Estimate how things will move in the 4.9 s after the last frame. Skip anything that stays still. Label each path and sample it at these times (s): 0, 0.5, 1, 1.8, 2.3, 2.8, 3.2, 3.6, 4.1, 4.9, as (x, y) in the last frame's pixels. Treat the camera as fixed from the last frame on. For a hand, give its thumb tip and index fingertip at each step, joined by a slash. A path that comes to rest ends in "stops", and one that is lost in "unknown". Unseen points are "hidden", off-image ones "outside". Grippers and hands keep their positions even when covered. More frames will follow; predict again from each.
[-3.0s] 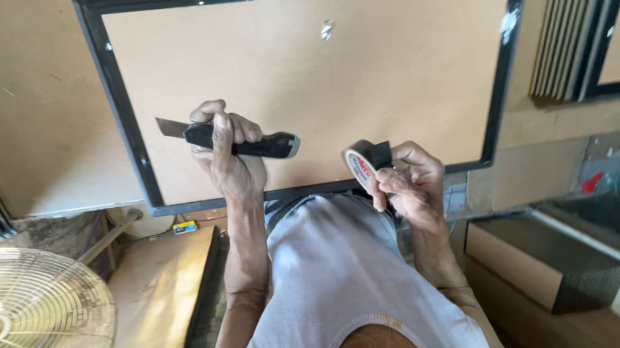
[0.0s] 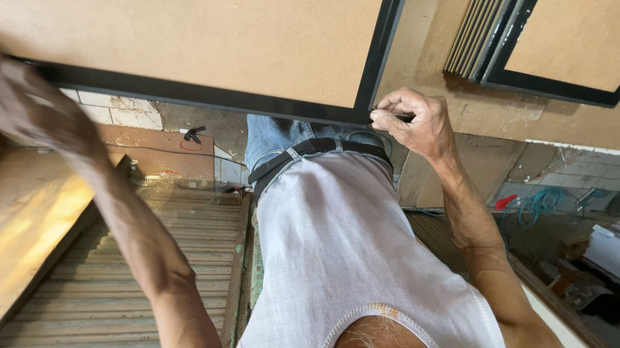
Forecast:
black utility knife: hidden outside outside (317, 149) (323, 167) outside outside outside outside (121, 1)
roll of black tape: (399, 116) (401, 111) (395, 110) (370, 118) (367, 123) (373, 69) (416, 71) outside outside outside
black picture frame with brown backing: (194, 34) (194, 34) (194, 34) (194, 34) (194, 34) outside outside outside outside outside
left hand: (38, 64)/outside (299, 108)/(309, 88) outside (319, 163)/(314, 122) (324, 193)/(327, 151) outside outside outside outside outside
right hand: (373, 112)/(380, 106) (391, 98)/(393, 93) (389, 100)/(390, 89) (351, 120)/(351, 122) (354, 126)/(353, 122) (336, 90)/(378, 51) (380, 67)/(416, 53) outside outside outside

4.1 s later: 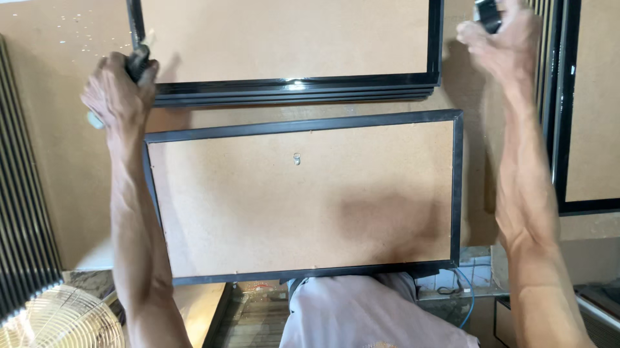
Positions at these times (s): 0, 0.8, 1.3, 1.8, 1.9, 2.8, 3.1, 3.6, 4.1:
black utility knife: (129, 75) (296, 230) stops
roll of black tape: (487, 15) (316, 163) (350, 134) (346, 132) (343, 134) (487, 124) (473, 124) (477, 123) (484, 122)
black picture frame with brown backing: (286, 24) (293, 53) stops
left hand: (154, 64)/(132, 74) (284, 156)/(276, 158) (153, 139)/(144, 142) (153, 136)/(111, 141) (148, 137)/(118, 140) (177, 152)/(151, 121) (333, 135)/(334, 99) (456, 134)/(450, 85) (156, 106)/(120, 73)
right hand: (466, 24)/(481, 6) (315, 177)/(299, 147) (352, 138)/(338, 107) (346, 132)/(336, 103) (357, 132)/(345, 105) (464, 130)/(471, 122) (453, 128)/(457, 120) (456, 126)/(458, 113) (474, 114)/(474, 105)

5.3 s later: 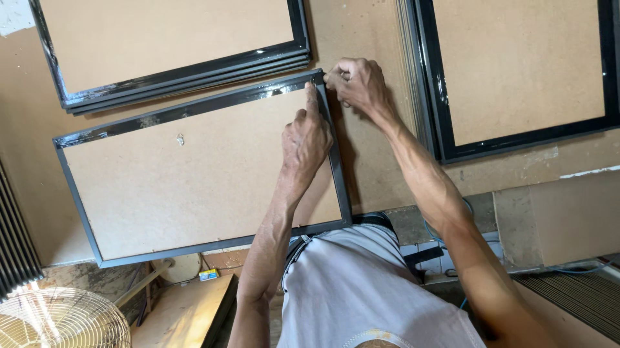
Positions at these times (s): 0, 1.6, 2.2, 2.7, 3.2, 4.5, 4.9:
black utility knife: (200, 205) (200, 205) (200, 205) (200, 205) (200, 205) (261, 242) (266, 232)
roll of black tape: (341, 79) (336, 195) (359, 255) (354, 245) (359, 251) (332, 246) (347, 257)
left hand: (318, 122)/(303, 84) (324, 77)/(312, 51) unknown
right hand: (329, 74)/(332, 81) (328, 203)/(350, 173) (361, 260)/(372, 249) (351, 238)/(363, 231) (358, 236)/(356, 237) (339, 235)/(334, 235) (346, 252)/(346, 250)

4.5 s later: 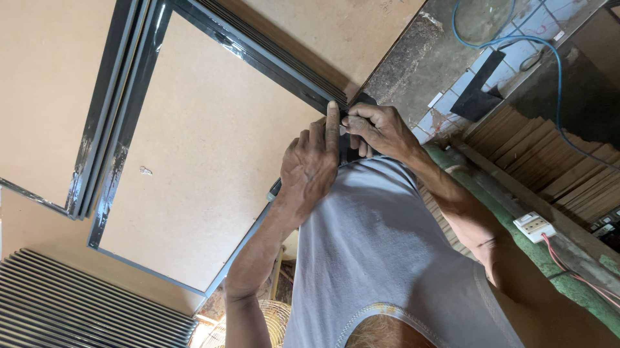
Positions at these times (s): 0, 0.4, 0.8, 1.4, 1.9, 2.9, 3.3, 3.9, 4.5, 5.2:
black utility knife: (278, 188) (275, 176) (249, 165) (190, 237) (190, 237) (190, 237) (190, 237) (190, 237) (208, 215) (215, 277)
roll of black tape: (353, 137) (366, 135) (407, 61) (198, 253) (205, 269) (262, 273) (260, 267) (258, 264) (252, 261) (255, 271)
left hand: (324, 144)/(329, 107) (326, 147)/(332, 108) (269, 157)/(255, 132) (184, 261)/(169, 253) (128, 202)/(119, 203) unknown
right hand: (350, 122)/(347, 127) (361, 131)/(360, 130) (400, 70)/(398, 66) (198, 263)/(190, 246) (199, 276)/(194, 243) (268, 279)/(266, 265) (253, 262)/(256, 247) (252, 261)/(254, 254) (245, 258)/(249, 256) (241, 262)/(245, 263)

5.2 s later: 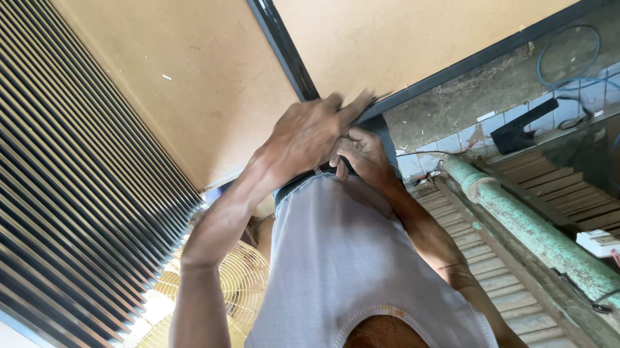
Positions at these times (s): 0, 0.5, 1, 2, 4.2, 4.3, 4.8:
black utility knife: (349, 118) (300, 102) (305, 108) outside stops
roll of black tape: (344, 160) (343, 147) (457, 99) outside outside outside outside
left hand: (334, 128)/(368, 86) (338, 111)/(278, 63) (338, 102)/(289, 64) outside (398, 73)/(376, 79) (497, 37)/(483, 29) (567, 8)/outside
right hand: (335, 140)/(332, 147) (348, 150)/(349, 156) (477, 100)/(469, 92) outside outside outside outside

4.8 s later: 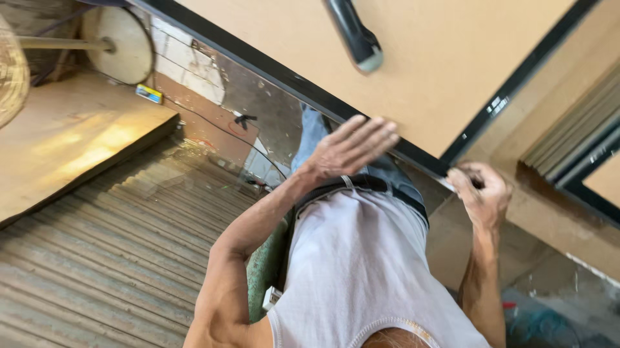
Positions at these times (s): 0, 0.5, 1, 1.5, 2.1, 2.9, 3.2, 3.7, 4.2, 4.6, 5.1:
black utility knife: (350, 27) (350, 27) (352, 28) (412, 186) (402, 185) outside outside outside (339, 38) stops
roll of black tape: (460, 183) (447, 177) (441, 173) (426, 176) (449, 189) (482, 157) outside outside outside outside outside
black picture frame with brown backing: (387, 39) (387, 39) (387, 39) (387, 39) (387, 39) outside outside outside outside stops
left hand: (365, 143)/(388, 130) outside (362, 7)/outside (389, 215)/(412, 181) (376, 217)/(398, 183) outside outside outside (391, 34)/outside outside outside
right hand: (456, 171)/(459, 169) (455, 165)/(455, 158) (434, 165)/(430, 171) (417, 172)/(414, 171) (438, 183)/(440, 176) (453, 146)/(487, 143) (565, 54)/(618, 50) outside (452, 0)/outside outside outside

